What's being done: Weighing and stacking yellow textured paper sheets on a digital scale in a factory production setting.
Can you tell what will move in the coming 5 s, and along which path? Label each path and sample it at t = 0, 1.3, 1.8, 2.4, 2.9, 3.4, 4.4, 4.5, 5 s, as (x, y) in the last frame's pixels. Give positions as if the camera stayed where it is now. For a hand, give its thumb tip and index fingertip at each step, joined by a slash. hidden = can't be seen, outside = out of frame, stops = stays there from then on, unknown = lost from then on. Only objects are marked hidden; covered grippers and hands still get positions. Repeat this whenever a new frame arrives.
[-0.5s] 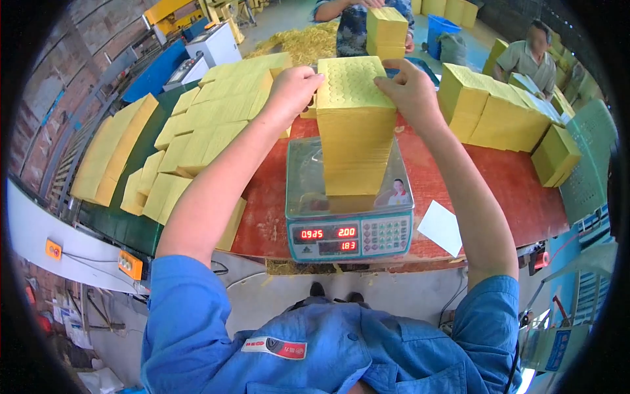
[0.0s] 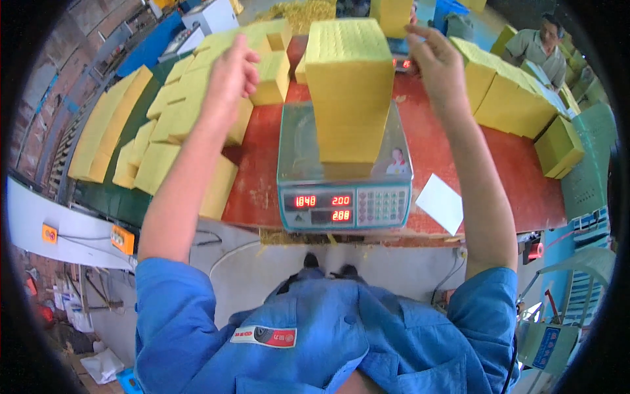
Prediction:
tall stack of yellow paper: (349, 91) (346, 91) (365, 122) (508, 149) (545, 144) (556, 135) (543, 137) stops
yellow paper stack: (271, 78) (271, 78) (271, 78) (271, 78) (271, 78) (271, 78) (275, 83) (279, 81) (282, 97)
left hand: (241, 39)/(256, 62) (328, 43)/(341, 63) (351, 74)/(356, 99) (518, 129)/(510, 140) (556, 131)/(541, 132) (558, 147)/(544, 134) (286, 61)/(277, 53) (289, 60)/(279, 51) (295, 76)/(283, 67)
right hand: (409, 38)/(406, 34) (378, 96)/(367, 90) (382, 205)/(375, 201) (514, 181)/(504, 178) (546, 174)/(544, 173) (535, 177)/(536, 170) (238, 240)/(231, 210) (241, 215)/(248, 182) (277, 167)/(296, 152)

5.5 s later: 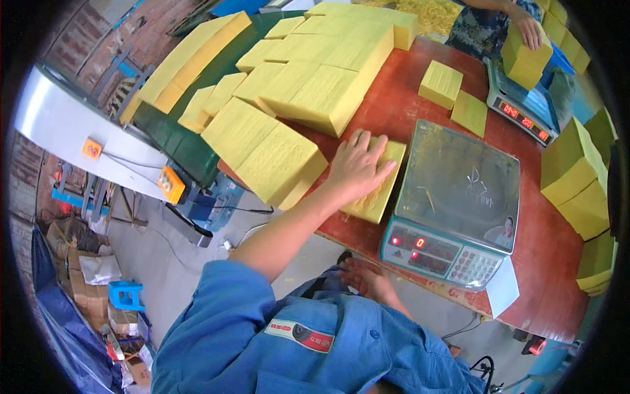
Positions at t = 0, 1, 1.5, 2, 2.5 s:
yellow paper stack: (374, 182) (480, 189) (464, 183) stops
yellow paper stack: (286, 167) (286, 167) (286, 167) (308, 173) (318, 201)
left hand: (392, 163)/(382, 137) (440, 173)/(458, 180) (237, 187)/(243, 187) (283, 184)/(289, 181) (276, 233)/(295, 230)
right hand: (354, 270)/(349, 259) (502, 202)/(503, 174) (457, 198)/(466, 158) (335, 169)/(343, 159) (337, 249)/(368, 227)

